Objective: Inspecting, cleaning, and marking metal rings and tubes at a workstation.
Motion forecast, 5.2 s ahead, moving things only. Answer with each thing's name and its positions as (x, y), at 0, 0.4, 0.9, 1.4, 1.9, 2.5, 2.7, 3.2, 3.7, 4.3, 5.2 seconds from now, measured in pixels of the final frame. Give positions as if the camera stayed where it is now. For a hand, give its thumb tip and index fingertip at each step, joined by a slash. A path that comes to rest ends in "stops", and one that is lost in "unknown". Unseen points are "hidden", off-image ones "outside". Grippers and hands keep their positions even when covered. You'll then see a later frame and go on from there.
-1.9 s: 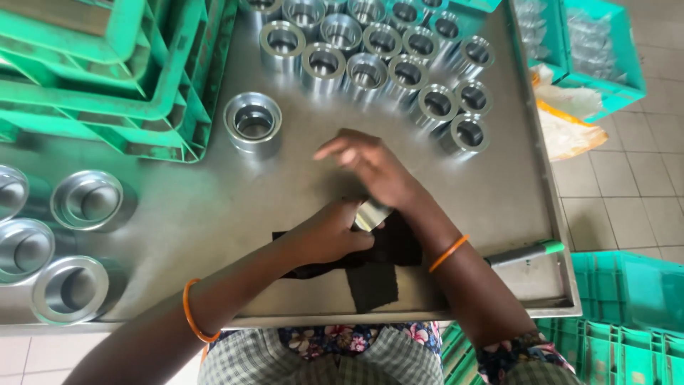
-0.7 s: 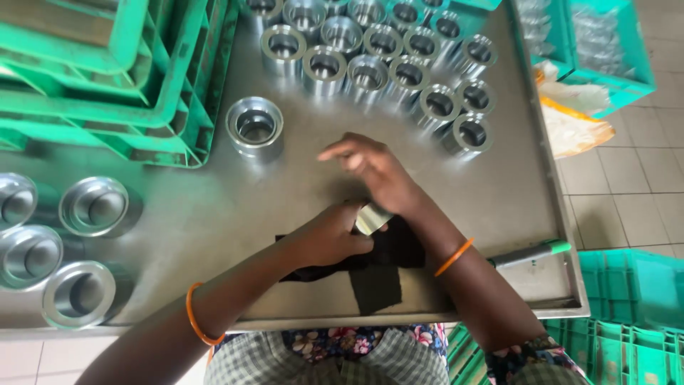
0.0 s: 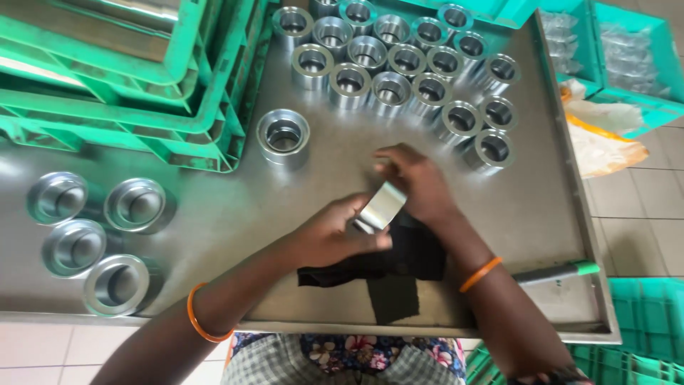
shiny steel ring: (381, 207) (360, 177) (380, 184) (374, 185) (378, 186) (341, 174) (362, 185) (325, 175) (324, 202) (295, 177) (294, 184)
shiny steel ring: (458, 122) (458, 122) (458, 122) (458, 122) (458, 122) (458, 122) (458, 122) (458, 122) (458, 122) (446, 134) (377, 178)
left hand: (381, 246)/(384, 221) (358, 218)/(362, 189) (375, 225)/(379, 200) (374, 225)/(376, 199) (374, 226)/(375, 197) (311, 158)/(336, 165) (342, 176)/(362, 181) (285, 146)/(338, 148) (320, 169)/(343, 148) (332, 214)/(338, 209) (375, 217)/(371, 193)
right hand: (376, 171)/(376, 156) (386, 170)/(364, 162) (382, 186)/(370, 158) (377, 186)/(366, 157) (370, 193)/(365, 156) (371, 173)/(358, 149) (384, 164)/(360, 166) (341, 229)/(330, 194) (324, 278)/(305, 231) (421, 161)/(420, 137) (374, 177)/(368, 150)

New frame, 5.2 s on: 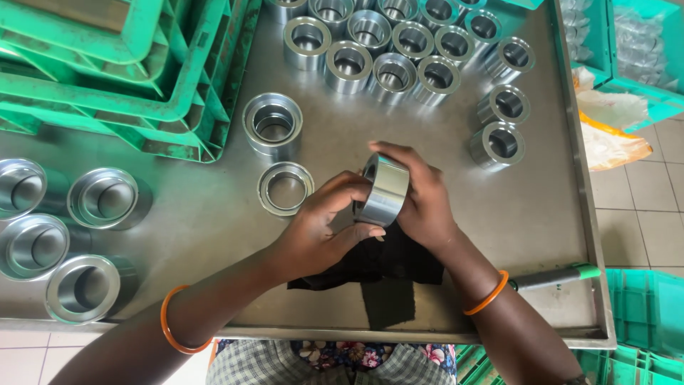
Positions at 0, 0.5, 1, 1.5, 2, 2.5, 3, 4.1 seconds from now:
shiny steel ring: (385, 190) (387, 191) (376, 190) (381, 191) (346, 170) (370, 184) (341, 173) (299, 188)
left hand: (380, 233)/(377, 204) (383, 239)/(382, 202) (376, 235)/(378, 202) (378, 237)/(378, 205) (309, 148)/(340, 155) (348, 175)/(370, 179) (297, 139)/(344, 139) (337, 222)/(334, 191)
right hand: (380, 182)/(374, 152) (378, 193)/(370, 158) (387, 188)/(373, 151) (371, 197)/(365, 161) (369, 181)/(362, 137) (360, 194)/(361, 162) (347, 218)/(346, 175) (364, 215)/(364, 205)

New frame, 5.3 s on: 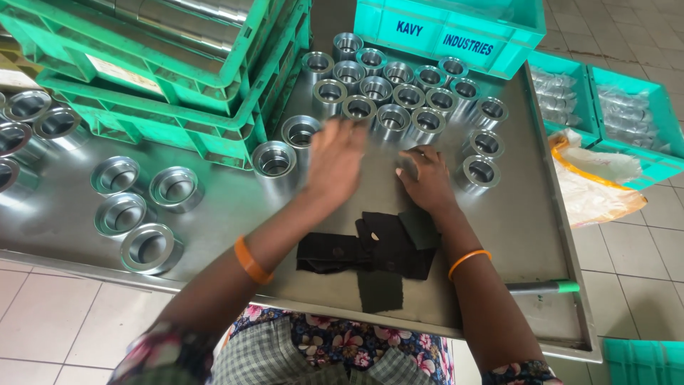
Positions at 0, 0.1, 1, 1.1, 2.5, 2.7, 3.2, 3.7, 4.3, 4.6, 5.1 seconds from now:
shiny steel ring: (359, 111) (361, 107) (389, 174) (392, 175) (389, 175) (385, 174) (365, 170) (372, 172) (351, 173) (348, 183) (358, 194)
left hand: (349, 161)/(361, 120) (367, 141)/(377, 102) (385, 188)/(387, 174) (386, 189)/(388, 175) (384, 187)/(386, 170) (380, 181)/(384, 167) (339, 143)/(356, 151) (345, 144)/(363, 157) (328, 133)/(365, 133) (339, 140)/(356, 128) (365, 202)/(368, 171)
right hand: (400, 173)/(402, 152) (401, 174)/(401, 156) (393, 173)/(385, 142) (399, 167)/(389, 137) (391, 176)/(383, 144) (396, 173)/(386, 141) (384, 156)/(377, 142) (358, 179)/(370, 147) (367, 178)/(365, 151) (341, 221)/(328, 190) (390, 157)/(398, 129)

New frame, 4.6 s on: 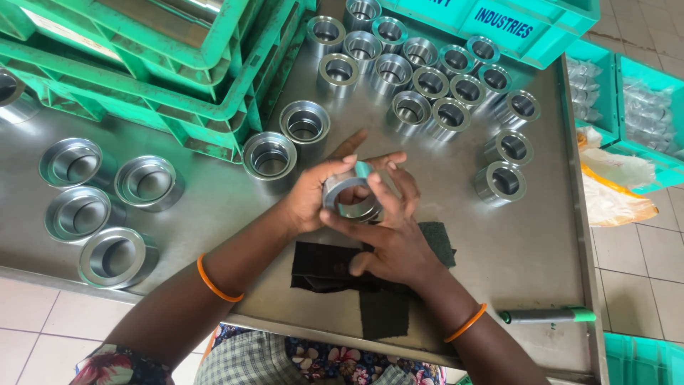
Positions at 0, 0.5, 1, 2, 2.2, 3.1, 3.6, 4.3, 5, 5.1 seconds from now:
shiny steel ring: (353, 194) (360, 203) (343, 153) stops
shiny steel ring: (409, 112) (409, 112) (412, 158) (404, 190) (400, 192) (406, 255) (406, 247) stops
dark green abrasive pad: (437, 243) (437, 243) (437, 243) hidden hidden hidden (402, 216) (395, 208) hidden hidden
left hand: (350, 155)/(369, 132) (373, 222)/(379, 185) (364, 186)/(370, 151) (404, 223)/(406, 199) (405, 225)/(408, 191) (410, 283)/(401, 269) (399, 271)/(402, 256) stops
right hand: (351, 266)/(334, 217) (404, 166)/(417, 133) (408, 170)/(417, 158) (398, 193)/(393, 166) (401, 194)/(393, 163) (414, 229)/(418, 227) (429, 174)/(376, 184) (392, 191)/(365, 185) (361, 212)/(347, 188) (385, 197)/(362, 181)

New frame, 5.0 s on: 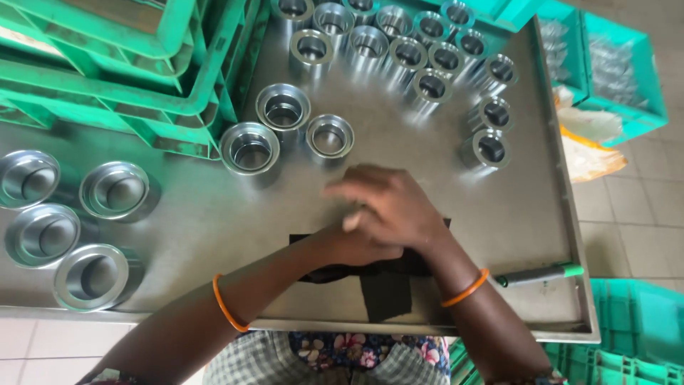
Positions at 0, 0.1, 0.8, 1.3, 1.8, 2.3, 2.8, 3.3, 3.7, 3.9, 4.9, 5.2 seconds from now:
shiny steel ring: (399, 226) (399, 226) (389, 238) (397, 230) (365, 148) (383, 173) (382, 173) (374, 161) (351, 163) (368, 174) (342, 171) (335, 177)
left hand: (397, 250)/(395, 237) (397, 251)/(395, 238) (394, 253)/(392, 237) (397, 250)/(403, 235) (371, 184)/(381, 158) (382, 207)/(386, 189) (381, 205)/(387, 192) (365, 180)/(376, 173) (319, 140)/(341, 153) (346, 156)/(366, 168) (302, 131)/(363, 146) (323, 142)/(340, 117)
right hand: (356, 203)/(336, 178) (378, 183)/(350, 169) (385, 183)/(347, 175) (362, 191)/(343, 174) (397, 153)/(380, 141) (393, 167)/(386, 139) (382, 179)/(372, 156) (386, 172)/(379, 139) (376, 162)/(364, 135) (395, 151)/(369, 150) (356, 190)/(357, 158) (335, 240)/(323, 193)

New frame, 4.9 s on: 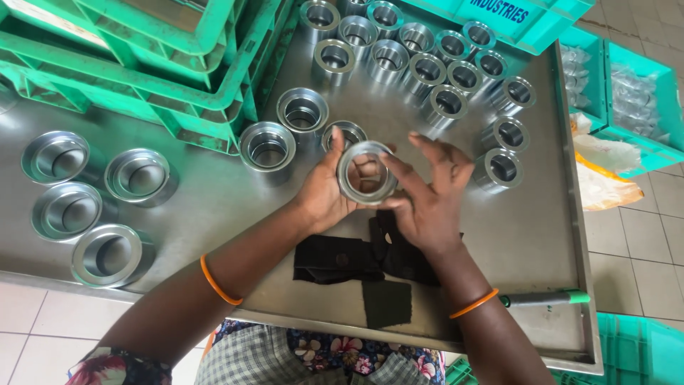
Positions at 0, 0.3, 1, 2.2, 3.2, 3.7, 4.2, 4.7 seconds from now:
shiny steel ring: (367, 172) (361, 177) (356, 140) (359, 100) stops
shiny steel ring: (498, 170) (498, 170) (503, 178) (453, 175) (416, 175) (419, 206) (423, 229) (427, 224)
dark green abrasive pad: (425, 217) (425, 217) (425, 217) (425, 217) hidden hidden (448, 202) (421, 204)
left hand: (332, 129)/(390, 150) (353, 141)/(371, 118) (374, 171)/(383, 134) (416, 152)/(392, 109) (411, 215)/(414, 180) (418, 226)/(417, 213) (430, 257)/(425, 235) (432, 251)/(426, 240)
right hand: (379, 193)/(384, 161) (353, 240)/(345, 192) (453, 169)/(465, 157) (437, 179)/(438, 142) (405, 187)/(396, 182) (415, 185)/(408, 170) (453, 154)/(440, 138) (412, 177)/(383, 169)

